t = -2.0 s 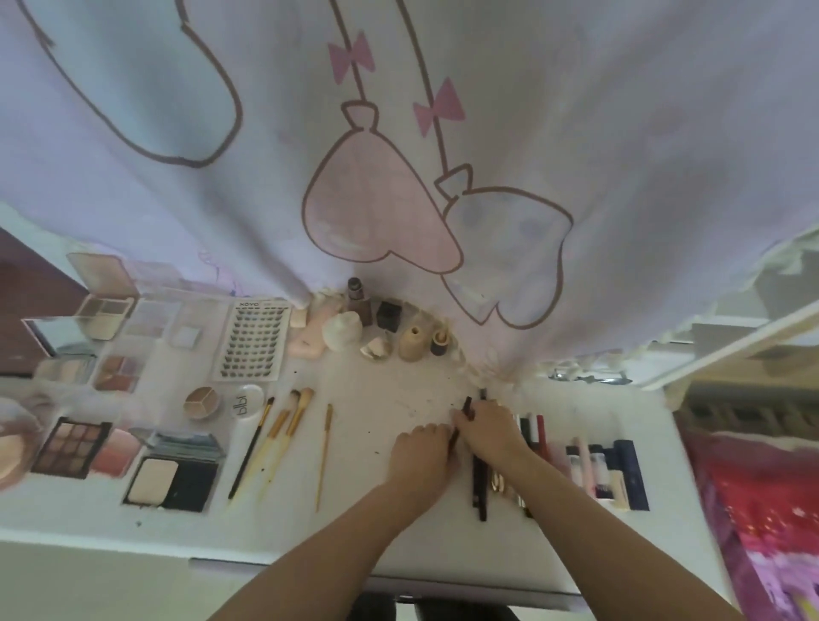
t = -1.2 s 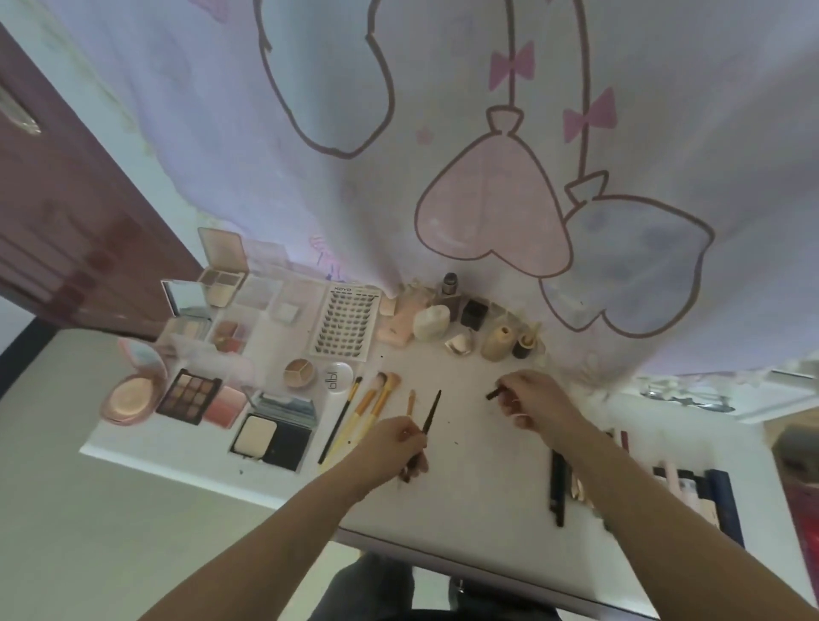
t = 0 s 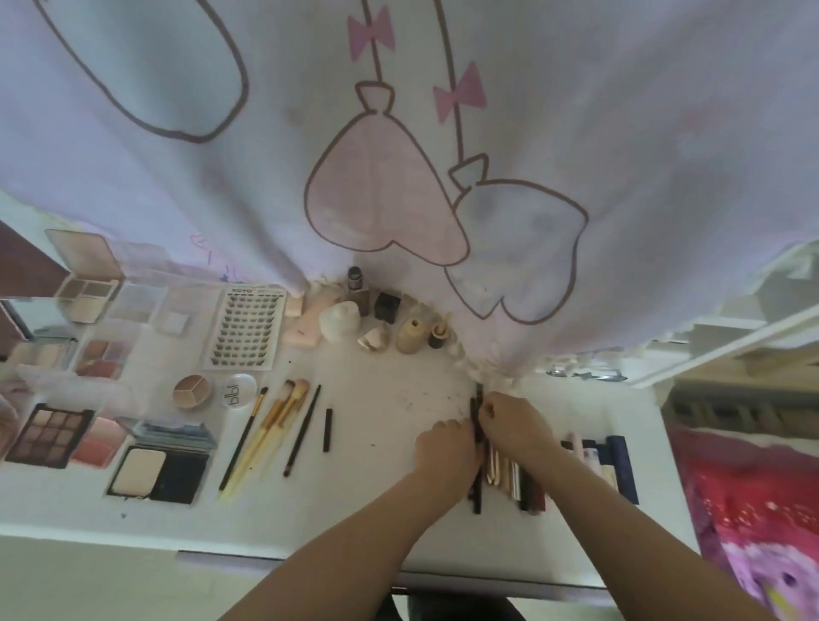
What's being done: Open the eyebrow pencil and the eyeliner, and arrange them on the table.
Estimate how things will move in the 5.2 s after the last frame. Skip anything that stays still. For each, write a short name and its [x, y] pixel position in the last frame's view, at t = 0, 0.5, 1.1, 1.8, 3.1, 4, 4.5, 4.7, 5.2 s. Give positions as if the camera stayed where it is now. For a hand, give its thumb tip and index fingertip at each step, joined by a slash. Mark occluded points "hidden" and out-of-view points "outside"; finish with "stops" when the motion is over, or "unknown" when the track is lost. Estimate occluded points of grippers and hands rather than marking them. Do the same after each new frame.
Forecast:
slim black eyeliner pencil: [473, 429] [462, 432] [321, 481] [323, 431] [306, 433] stops
black eyeliner pencil cap: hidden [478, 403] [424, 423] [339, 422] [322, 419] stops
long black makeup pencil: [479, 451] [479, 451] [479, 451] [479, 451] [385, 483] [320, 446] stops
small clear pencil cap: hidden hidden hidden hidden [413, 419] [373, 424] [351, 427] stops
gold mascara tube: [493, 466] [493, 466] [493, 466] [493, 466] [493, 466] [493, 466] [493, 466] [490, 457] [424, 419]
left hand: [477, 437]/[462, 430] [466, 427]/[448, 431] [341, 463]/[333, 486] [329, 406]/[325, 402] [409, 445]/[397, 467] [346, 398]/[332, 405] [459, 429]/[450, 431] [477, 437]/[471, 436] [423, 416]/[411, 424]
right hand: [485, 402]/[485, 417] [452, 394]/[469, 420] [437, 403]/[432, 420] [348, 420]/[357, 434] [419, 397]/[417, 415] [361, 412]/[371, 421] [482, 382]/[490, 392] [467, 393]/[477, 394] [426, 383]/[438, 409]

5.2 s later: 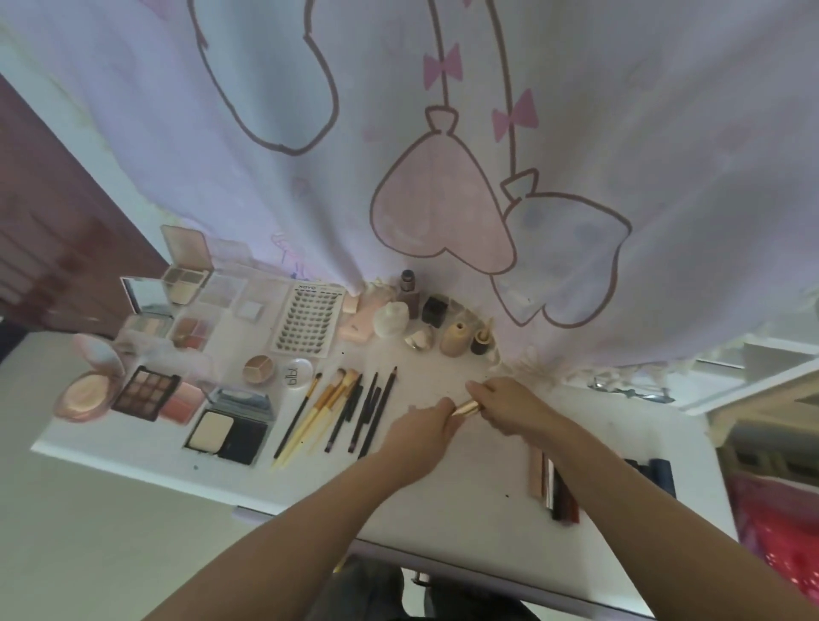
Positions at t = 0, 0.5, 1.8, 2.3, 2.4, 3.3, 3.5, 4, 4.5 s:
gold mascara tube: [461, 411] [381, 408] [381, 393] [433, 435] [443, 434] [379, 385] [378, 412] stops
gold-handled mascara wand: [476, 405] [406, 403] [439, 399] [480, 427] [478, 428] [394, 375] [391, 413] stops
nude pink lip gloss tube: [535, 471] [535, 471] [535, 471] [535, 471] [535, 471] [535, 471] [535, 471] [520, 435] [446, 419]
left hand: [460, 411]/[448, 419] [411, 401]/[398, 416] [413, 393]/[392, 412] [448, 433]/[447, 433] [458, 429]/[449, 429] [440, 393]/[426, 392] [515, 437]/[501, 434] [513, 452]/[501, 451] [447, 413]/[431, 414]
right hand: [465, 381]/[475, 406] [424, 390]/[426, 408] [466, 401]/[462, 402] [486, 452]/[486, 445] [479, 447]/[482, 445] [481, 406]/[488, 418] [551, 417]/[549, 428] [513, 405]/[520, 434] [456, 392]/[449, 428]

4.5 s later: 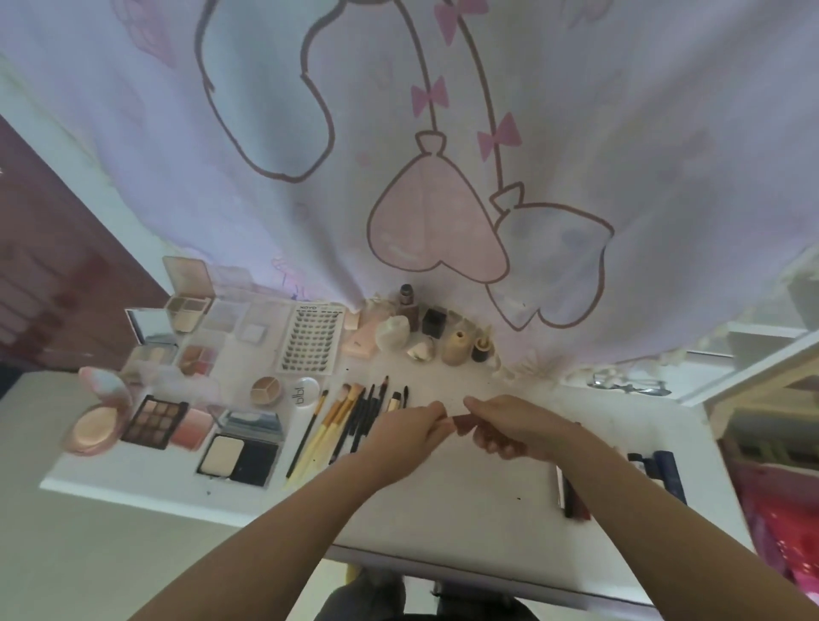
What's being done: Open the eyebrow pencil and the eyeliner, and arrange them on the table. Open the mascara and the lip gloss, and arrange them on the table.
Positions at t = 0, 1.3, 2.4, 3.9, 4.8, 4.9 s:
nude pink lip gloss tube: [454, 423] [435, 387] [422, 404] [405, 432] stops
nude pink lip gloss wand: [470, 421] [456, 385] [484, 401] [426, 446] stops
silver mascara tube: [561, 488] [561, 488] [561, 488] [552, 452] [455, 409] [447, 407]
left hand: [454, 419]/[438, 422] [443, 385]/[428, 392] [424, 401]/[409, 411] [557, 451]/[536, 438] [464, 407]/[452, 411] [456, 404]/[446, 408]
right hand: [462, 398]/[457, 433] [452, 369]/[451, 394] [495, 398]/[492, 407] [556, 412]/[558, 422] [478, 394]/[478, 414] [468, 391]/[468, 411]

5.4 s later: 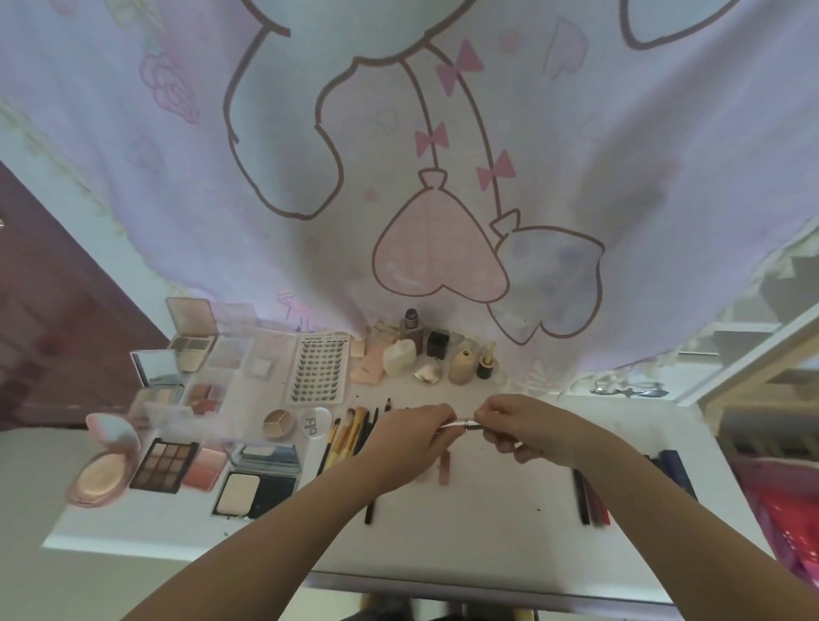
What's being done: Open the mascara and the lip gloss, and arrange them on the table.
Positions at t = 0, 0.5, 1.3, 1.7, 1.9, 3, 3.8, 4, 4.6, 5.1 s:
silver mascara tube: [453, 425] [466, 418] [479, 426] [461, 439] [467, 428] [472, 433] stops
silver-handled mascara wand: [476, 425] [495, 415] [507, 423] [542, 430] [539, 433] [501, 420] stops
black eyeliner pen: [581, 495] [581, 495] [581, 495] [581, 495] [581, 495] [577, 463] [529, 448] [460, 415] [489, 425] [469, 463]
black eyeliner pen cap: hidden hidden hidden hidden hidden hidden [544, 454] [562, 429] [501, 465] [486, 459]
left hand: [462, 420]/[453, 422] [476, 416]/[464, 418] [482, 428]/[469, 426] [450, 443]/[448, 448] [463, 432]/[460, 438] [572, 457]/[556, 451] [505, 448]/[489, 448] [449, 425]/[446, 432] [478, 441]/[466, 446] [526, 437]/[513, 436]
right hand: [471, 408]/[475, 430] [483, 396]/[488, 428] [496, 418]/[494, 431] [551, 441]/[541, 443] [542, 454]/[531, 455] [579, 431]/[580, 448] [540, 444]/[553, 470] [565, 429]/[564, 448] [500, 440]/[510, 452] [545, 410]/[555, 421]

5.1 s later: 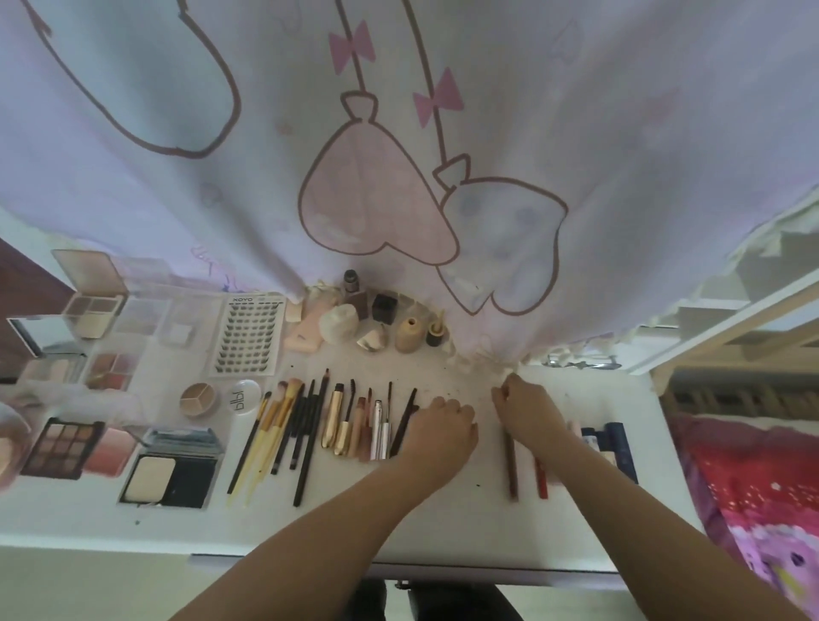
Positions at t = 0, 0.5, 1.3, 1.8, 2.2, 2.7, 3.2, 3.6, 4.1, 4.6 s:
black eyeliner pen cap: [430, 433] [414, 427] stops
dark red lip gloss tube: [512, 467] [509, 438] [441, 437] [437, 428] [437, 418] [447, 426] [451, 423] [411, 415] [439, 425] [444, 425]
silver-handled red lip gloss wand: [510, 423] [507, 423] [457, 405] [458, 404] [459, 403] [466, 408] [473, 413] [524, 423] [467, 429] [470, 427]
left hand: [472, 414]/[459, 410] [487, 432]/[475, 428] [433, 402]/[430, 397] [434, 402]/[431, 397] [434, 397]/[429, 392] [441, 404]/[434, 397] [443, 401]/[436, 394] [403, 404]/[405, 404] [439, 400]/[418, 397] [462, 401]/[450, 396]
right hand: [495, 383]/[505, 392] [501, 409]/[501, 429] [449, 382]/[450, 408] [450, 389]/[453, 405] [452, 379]/[454, 408] [458, 395]/[462, 413] [462, 388]/[464, 416] [530, 419]/[525, 426] [456, 431]/[466, 444] [497, 407]/[508, 423]

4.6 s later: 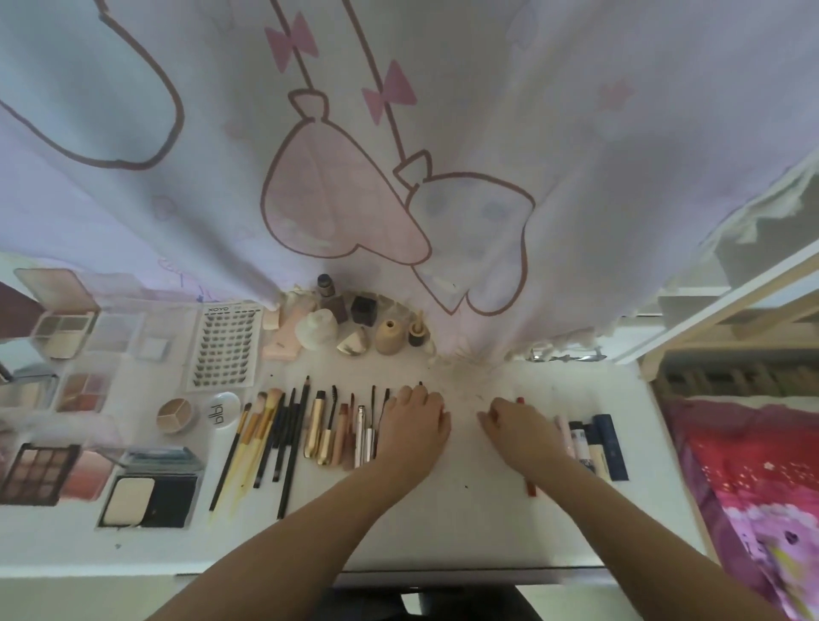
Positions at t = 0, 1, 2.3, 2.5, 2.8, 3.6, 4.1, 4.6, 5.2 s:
red lip liner pencil: [530, 484] [474, 450] [436, 400] [421, 443] stops
red lip liner cap: hidden [487, 450] [465, 439] stops
frosted pink lip tint tube: [544, 458] [544, 458] [544, 458] [544, 458] [541, 447] [490, 415] [504, 402] [499, 403] [497, 400]
left hand: [444, 402]/[434, 398] [468, 444]/[448, 456] [443, 396]/[423, 388] [503, 418]/[490, 416] [543, 443]/[523, 440] [490, 410]/[480, 415] [488, 389]/[486, 408] stops
right hand: [481, 406]/[494, 422] [486, 441]/[488, 467] [465, 408]/[474, 408] [536, 399]/[539, 405] [538, 409]/[538, 413] [489, 382]/[491, 419] [504, 362]/[494, 415] [500, 384]/[492, 410] [503, 378]/[493, 403]

